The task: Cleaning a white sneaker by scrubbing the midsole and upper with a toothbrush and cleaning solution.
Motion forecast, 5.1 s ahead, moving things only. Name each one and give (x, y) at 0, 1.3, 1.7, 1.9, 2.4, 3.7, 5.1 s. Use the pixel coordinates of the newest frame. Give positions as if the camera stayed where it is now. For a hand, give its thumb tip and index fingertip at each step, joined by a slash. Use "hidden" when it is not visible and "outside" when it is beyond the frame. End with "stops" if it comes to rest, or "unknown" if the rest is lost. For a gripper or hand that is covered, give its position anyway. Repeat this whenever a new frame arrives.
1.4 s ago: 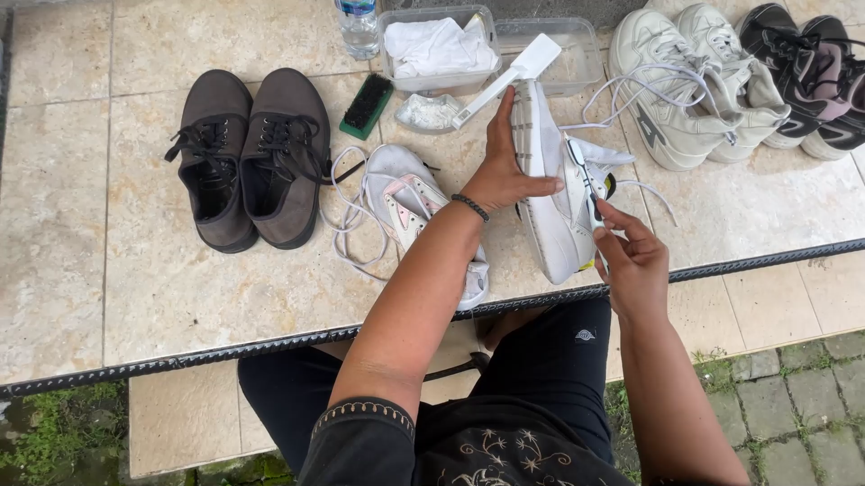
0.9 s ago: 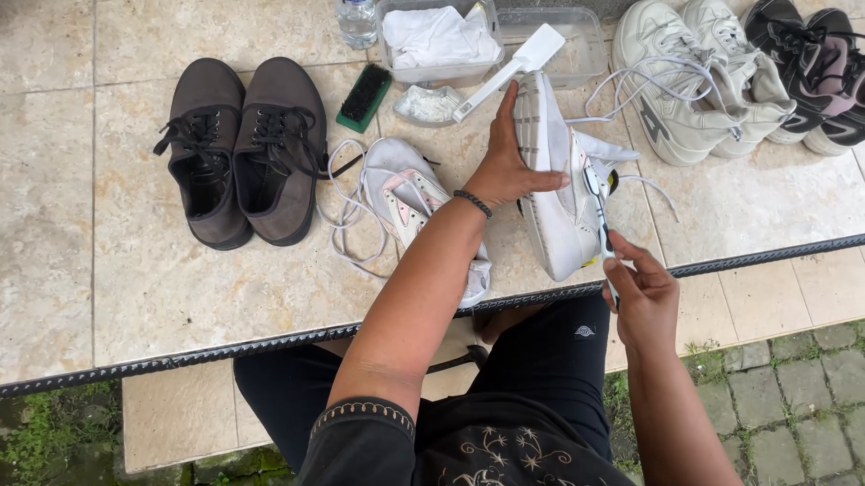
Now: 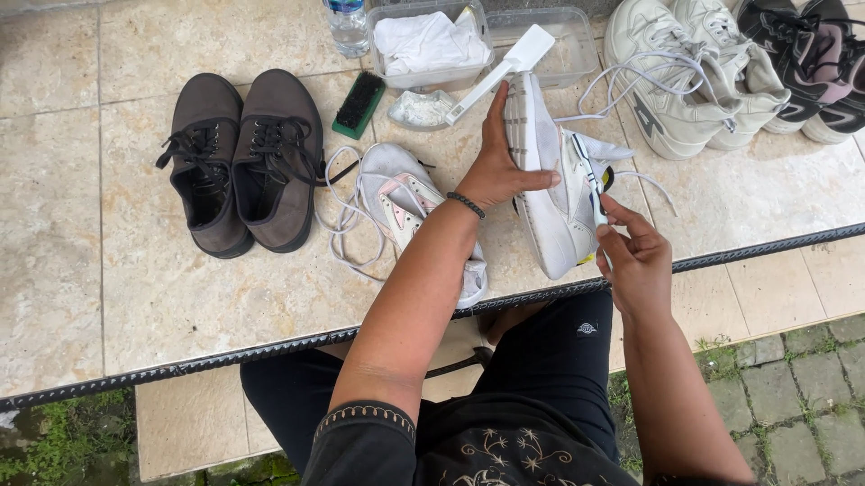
white and dark toothbrush: (593, 193) (605, 224) (607, 197) (603, 232) (598, 224) (597, 220) (591, 186)
right hand: (601, 227)/(602, 201) (614, 257)/(615, 228) (613, 231)/(616, 204) (611, 264)/(616, 240) (608, 262)/(610, 242) (605, 253)/(608, 232) (599, 218)/(599, 197)

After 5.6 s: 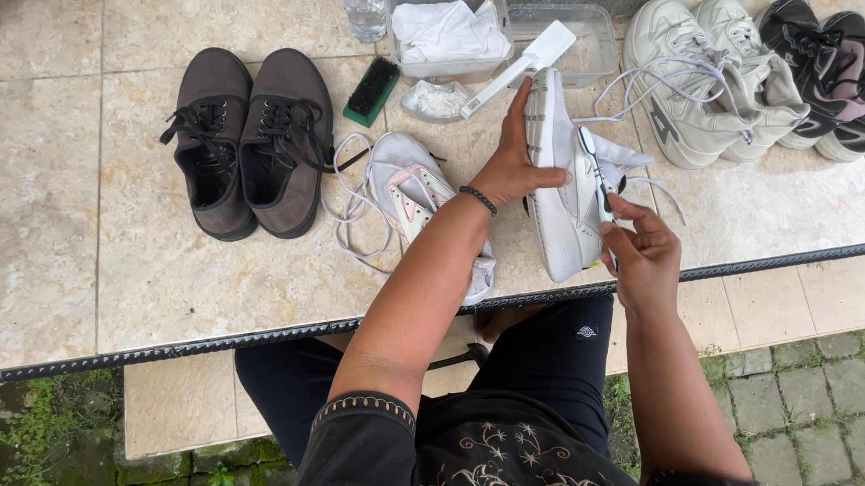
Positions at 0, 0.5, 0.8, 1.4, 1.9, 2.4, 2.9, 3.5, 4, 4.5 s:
white and dark toothbrush: (600, 192) (603, 206) (601, 183) (602, 186) (601, 175) (600, 179) (604, 199) (633, 236) (609, 230) (595, 206)
right hand: (603, 224)/(608, 204) (606, 241)/(610, 222) (605, 219)/(609, 199) (605, 222)/(607, 202) (605, 211)/(608, 189) (603, 214)/(607, 191) (609, 235)/(613, 212) (642, 271)/(642, 246) (616, 265)/(617, 240) (602, 239)/(602, 215)

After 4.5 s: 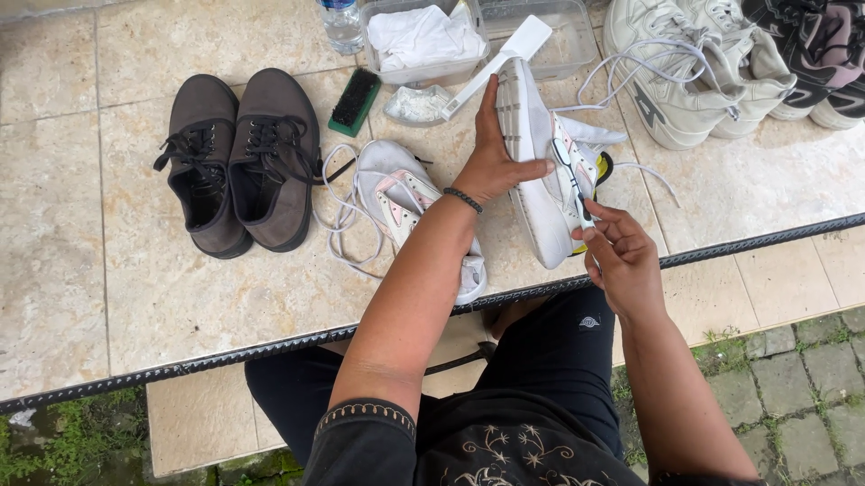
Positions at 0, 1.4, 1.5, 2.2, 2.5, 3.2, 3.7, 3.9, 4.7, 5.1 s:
white and dark toothbrush: (577, 197) (588, 213) (592, 234) (589, 238) (583, 163) (579, 162) (584, 186) (580, 152) (584, 197) (576, 161)
right hand: (586, 229)/(586, 205) (598, 248)/(601, 216) (600, 271)/(603, 239) (598, 276)/(600, 244) (592, 200)/(592, 170) (586, 198)/(587, 167) (593, 221)/(594, 189) (592, 189)/(591, 157) (594, 233)/(594, 200) (588, 197)/(586, 166)

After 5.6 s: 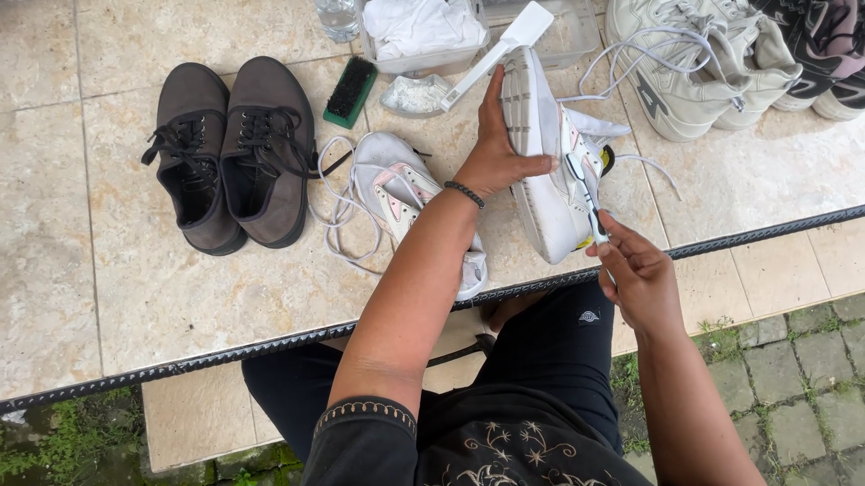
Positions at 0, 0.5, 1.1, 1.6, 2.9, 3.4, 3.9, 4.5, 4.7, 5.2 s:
white and dark toothbrush: (589, 211) (598, 234) (594, 233) (586, 214) (589, 244) (597, 187) (600, 168) (601, 170) (614, 196) (615, 203)
right hand: (603, 246)/(602, 215) (609, 273)/(612, 240) (600, 270)/(603, 240) (593, 252)/(598, 220) (593, 287)/(599, 254) (604, 222)/(607, 193) (616, 199)/(610, 170) (619, 205)/(614, 174) (630, 230)/(624, 199) (631, 235)/(624, 204)

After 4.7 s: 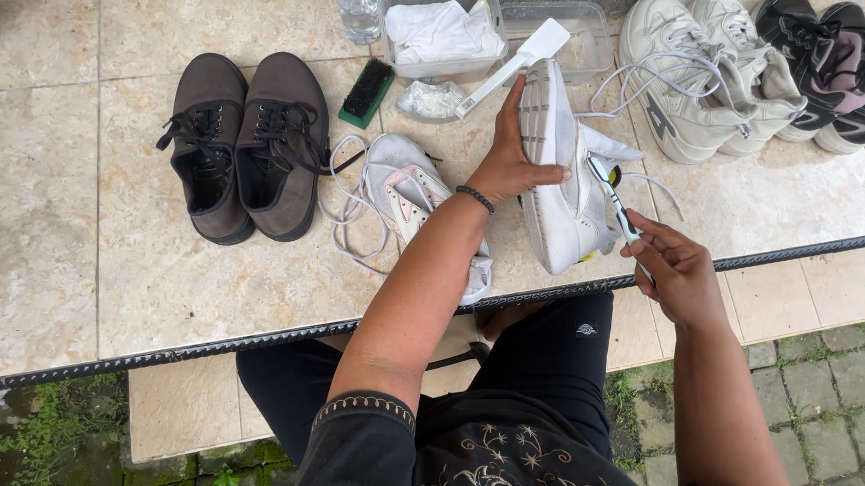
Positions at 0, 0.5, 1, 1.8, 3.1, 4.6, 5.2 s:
white sneaker: (565, 182) (565, 182) (566, 182) (564, 182) (528, 155) (527, 121) (528, 127)
white and dark toothbrush: (619, 211) (620, 218) (623, 220) (626, 223) (660, 153) (593, 91) (605, 100)
yellow cloth with black trim: (614, 175) (614, 175) (614, 175) (614, 175) (614, 175) (541, 210) (546, 214)
left hand: (566, 174)/(520, 81) (565, 173)/(520, 79) (570, 174)/(518, 80) (566, 171)/(526, 83) (518, 120)/(476, 59) (549, 135)/(502, 66) (546, 133)/(499, 68)
right hand: (634, 245)/(629, 214) (634, 250)/(629, 220) (637, 250)/(631, 218) (634, 249)/(635, 227) (611, 180)/(624, 193) (564, 135)/(569, 139) (566, 141)/(570, 121)

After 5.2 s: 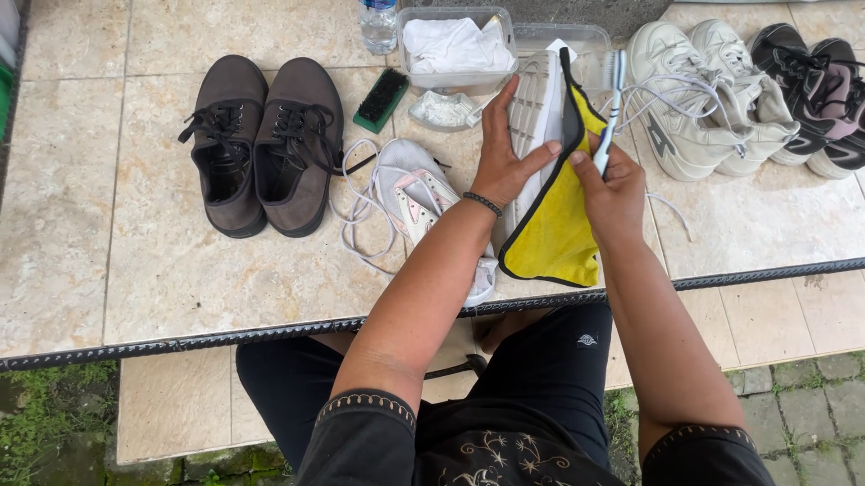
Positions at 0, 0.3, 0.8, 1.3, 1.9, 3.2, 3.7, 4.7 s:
white sneaker: (538, 138) (534, 137) (532, 139) (538, 143) (535, 145) (533, 159) (538, 158) (545, 154)
white and dark toothbrush: (612, 115) (583, 152) (585, 130) (591, 143) (592, 149) (606, 183) (617, 170) (619, 158)
yellow cloth with black trim: (558, 213) (557, 229) (552, 218) (556, 222) (557, 226) (570, 224) (573, 223) (566, 235)
right hand: (574, 153)/(578, 134) (560, 182)/(562, 190) (561, 171)/(556, 152) (566, 182)/(571, 160) (562, 184)/(566, 170) (559, 208)/(572, 195) (576, 194)/(581, 188) (571, 189)/(582, 175)

